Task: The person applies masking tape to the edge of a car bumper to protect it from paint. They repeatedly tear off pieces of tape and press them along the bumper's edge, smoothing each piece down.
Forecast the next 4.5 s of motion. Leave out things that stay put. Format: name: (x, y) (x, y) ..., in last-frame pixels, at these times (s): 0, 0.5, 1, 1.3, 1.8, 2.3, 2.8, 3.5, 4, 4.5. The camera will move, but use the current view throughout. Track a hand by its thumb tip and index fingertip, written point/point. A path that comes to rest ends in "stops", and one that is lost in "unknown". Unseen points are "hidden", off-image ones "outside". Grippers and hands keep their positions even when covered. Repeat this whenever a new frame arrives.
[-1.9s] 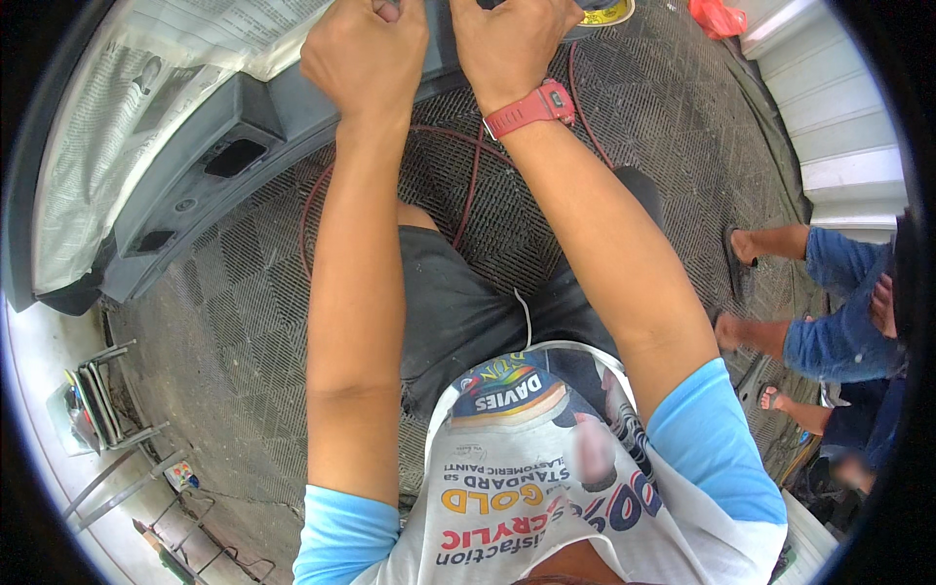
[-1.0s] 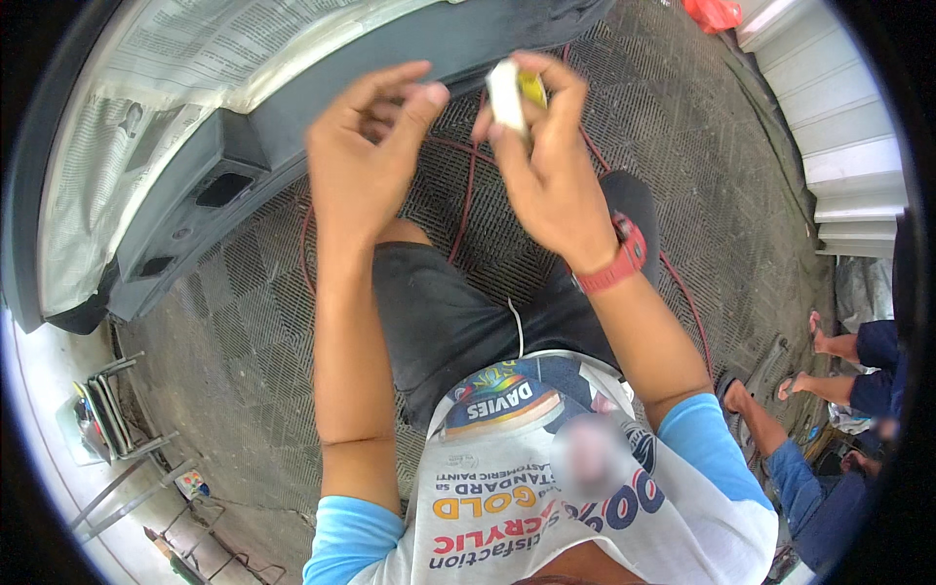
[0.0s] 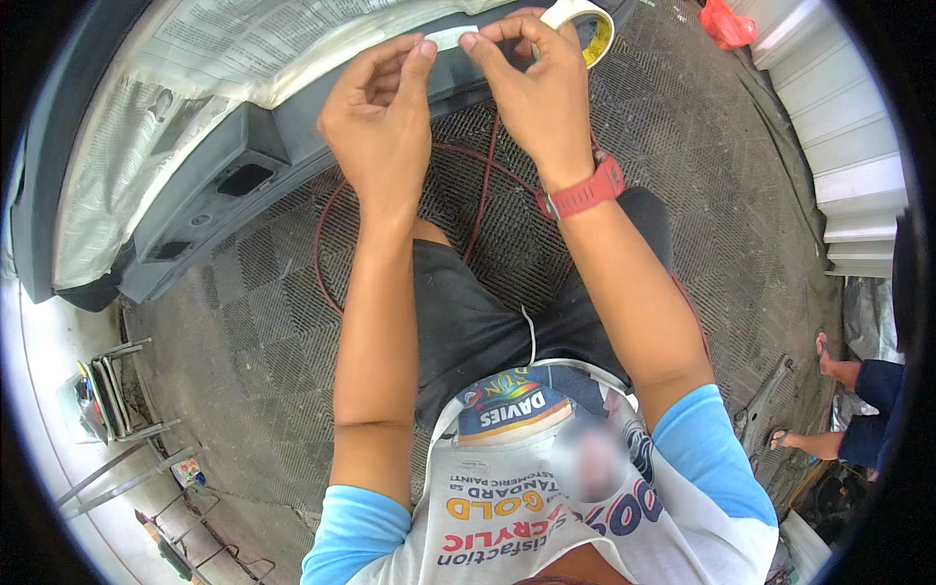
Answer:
roll of masking tape with yellow core: (579, 34) (576, 12) (582, 11) (589, 10) (508, 151) (526, 209) (613, 57) hidden hidden hidden
strip of masking tape: (450, 37) (424, 13) (428, 14) (436, 14) hidden hidden hidden hidden hidden hidden
strip of masking tape: hidden hidden hidden hidden hidden (495, 193) (531, 31) outside hidden hidden
left hand: (426, 48)/(415, 42) (417, 16)/(377, 20) (419, 18)/(382, 19) (424, 32)/(412, 20) (473, 138)/(469, 108) (468, 160)/(462, 163) (521, 16)/outside outside outside outside
right hand: (462, 48)/(487, 31) (449, 12)/(469, 9) (454, 11)/(477, 11) (465, 8)/(492, 12) (502, 176)/(517, 108) (512, 215)/(507, 212) (541, 46)/(559, 38) outside outside outside

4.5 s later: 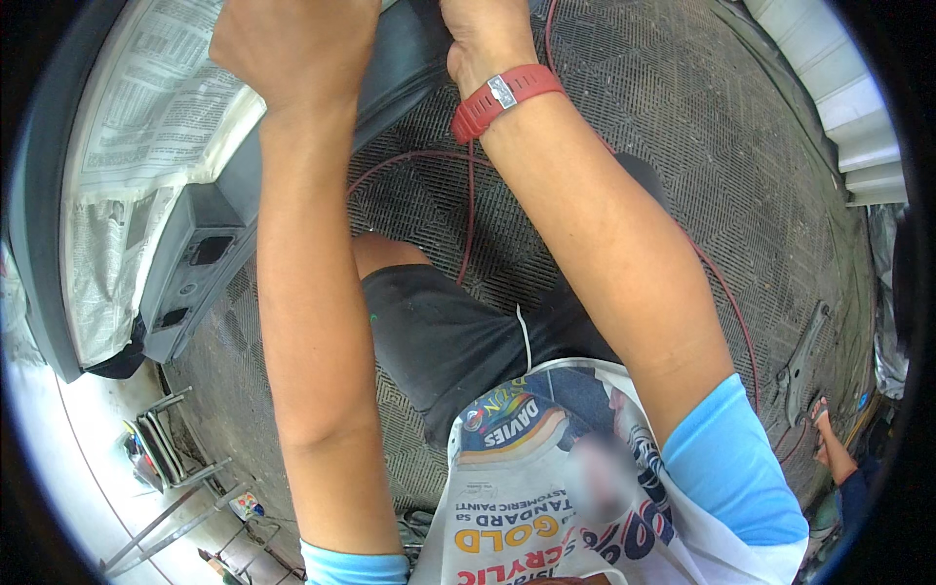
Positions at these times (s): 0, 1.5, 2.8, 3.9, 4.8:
roll of masking tape with yellow core: hidden (465, 102) (548, 27) (552, 22) (549, 12)
left hand: outside (375, 92)/(369, 94) outside outside (420, 191)/(416, 210)
right hand: outside (450, 138)/(447, 122) outside outside outside

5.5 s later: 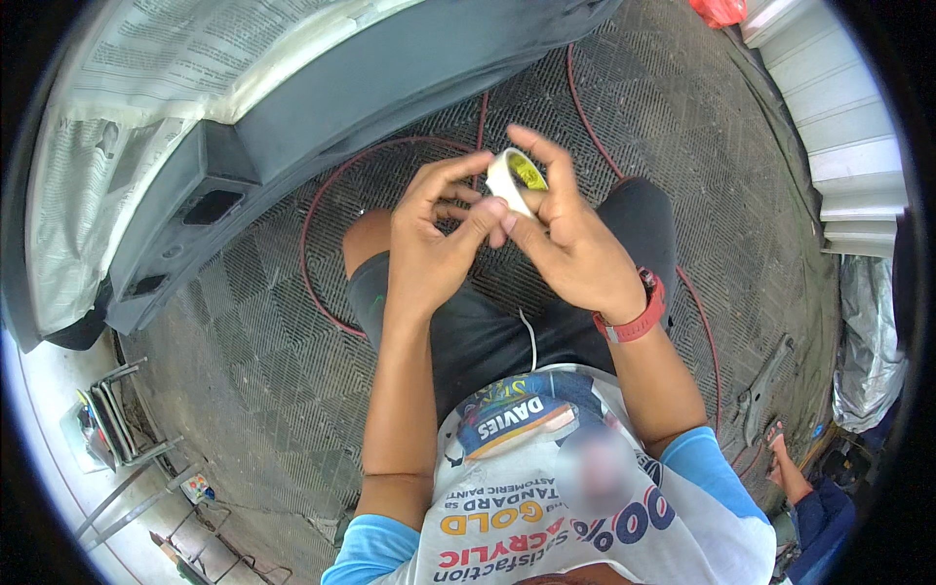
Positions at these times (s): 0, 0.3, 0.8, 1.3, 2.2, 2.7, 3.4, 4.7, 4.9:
roll of masking tape with yellow core: (516, 181) (525, 224) (634, 85) (632, 47) (629, 49) (623, 53) hidden (611, 41) (612, 42)
strip of masking tape: hidden (504, 205) (541, 42) hidden hidden hidden hidden hidden hidden
left hand: (493, 194)/(486, 178) (489, 186)/(482, 183) (512, 56)/(514, 37) outside outside outside outside (458, 96)/(426, 127) (451, 123)/(426, 153)
right hand: (515, 211)/(520, 135) (511, 214)/(502, 194) (544, 70)/(559, 52) outside outside outside outside outside outside

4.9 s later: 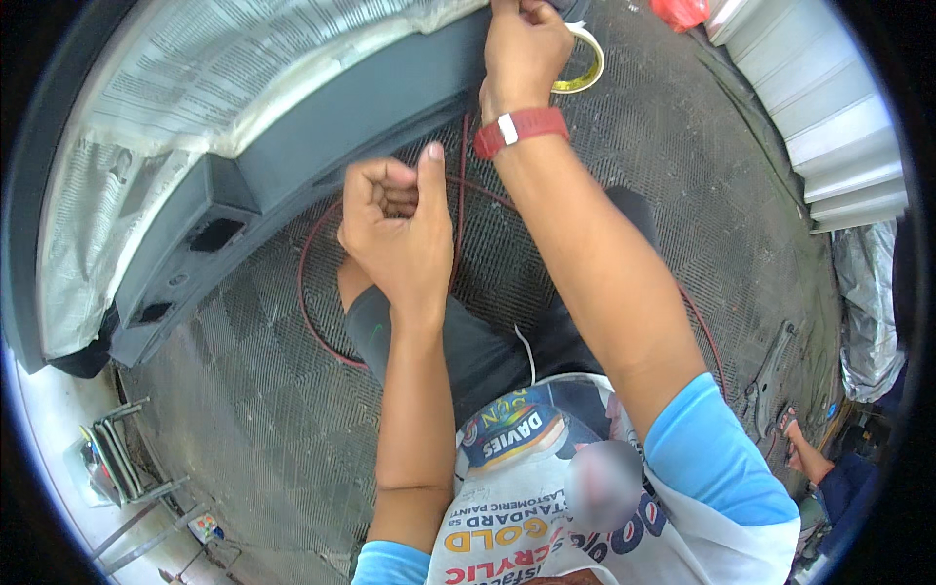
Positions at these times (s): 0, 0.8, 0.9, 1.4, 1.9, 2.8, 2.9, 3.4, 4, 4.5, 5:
roll of masking tape with yellow core: (572, 58) (542, 29) (526, 28) (529, 52) (490, 215) (524, 214) (523, 215) (521, 216) (519, 217) (523, 191) (539, 182)
short piece of masking tape: hidden hidden hidden hidden hidden (478, 10) (477, 13) outside (458, 1) hidden hidden
left hand: (429, 149)/(408, 178) (437, 181)/(425, 195) (441, 181)/(428, 196) (404, 156)/(391, 166) (474, 211)/(463, 206) (488, 32)/(457, 19) (488, 32)/(457, 23) (481, 12)/(460, 13) outside/(400, 14) (503, 186)/(494, 167) (484, 164)/(481, 164)
right hand: outside (408, 18)/outside (407, 24)/outside (424, 70)/(451, 3) (491, 232)/(487, 164) (510, 206)/(512, 220) (507, 207)/(510, 221) (511, 204)/(512, 219) (508, 205)/(509, 218) (521, 217)/(531, 150) (516, 217)/(512, 212)

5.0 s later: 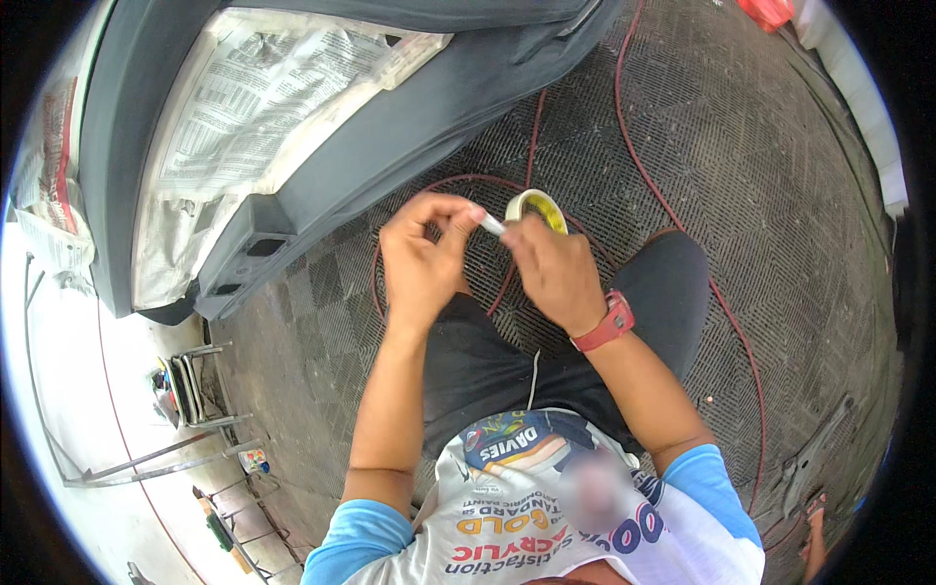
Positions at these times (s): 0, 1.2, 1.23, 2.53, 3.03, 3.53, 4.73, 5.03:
short piece of masking tape: (491, 224) (400, 43) (400, 43) hidden hidden hidden hidden hidden
left hand: (466, 204)/(465, 203) (403, 42)/(284, 51) (400, 43)/(275, 56) (415, 63)/(413, 52) (404, 57)/(337, 22) (396, 60)/(327, 28) (450, 40)/(465, 28) (407, 74)/(437, 43)
right hand: (504, 252)/(504, 246) (542, 225)/(546, 226) (543, 225)/(547, 227) (529, 229)/(528, 225) (529, 226)/(529, 224) (525, 226)/(525, 223) (522, 227)/(525, 225) (530, 224)/(532, 225)

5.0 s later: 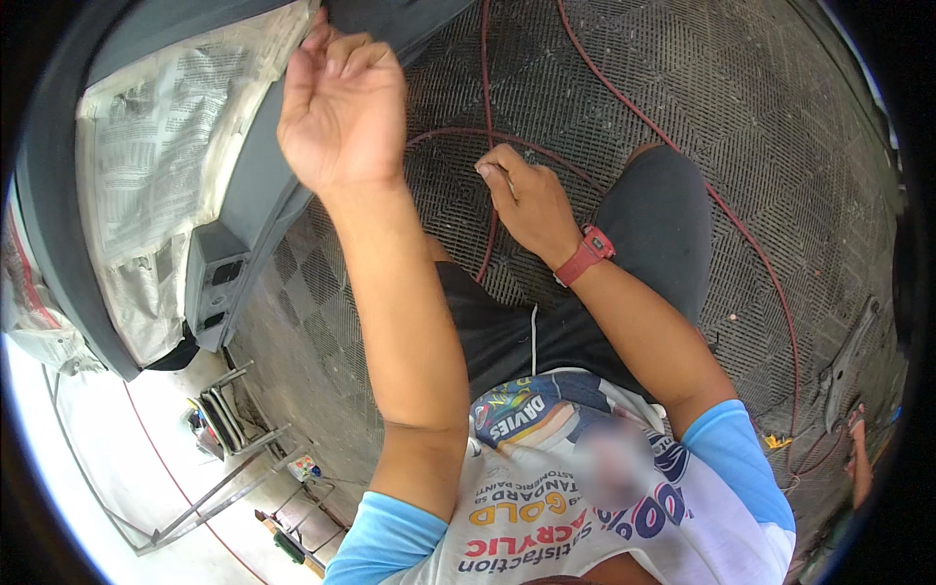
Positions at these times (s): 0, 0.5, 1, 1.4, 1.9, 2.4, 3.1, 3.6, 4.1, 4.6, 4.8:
roll of masking tape with yellow core: (490, 167) (466, 214) (448, 219) (462, 74) (483, 31) outside outside (491, 13) (418, 42) (425, 29) hidden
long strip of masking tape: hidden (433, 209) (309, 187) (376, 93) (323, 36) (335, 36) hidden hidden hidden hidden hidden
left hand: (291, 57)/(311, 13) (440, 214)/(433, 197) (280, 199)/(281, 205) (334, 98)/(309, 91) (314, 58)/(305, 57) (327, 55)/(312, 63) (325, 36)/(310, 53) (304, 41)/(294, 56) (294, 51)/(283, 73) (294, 36)/(290, 53) (293, 42)/(290, 57)
right hand: (486, 169)/(489, 170) (455, 241)/(440, 162) (434, 286)/(419, 262) (405, 108)/(425, 101) outside outside outside outside outside outside outside

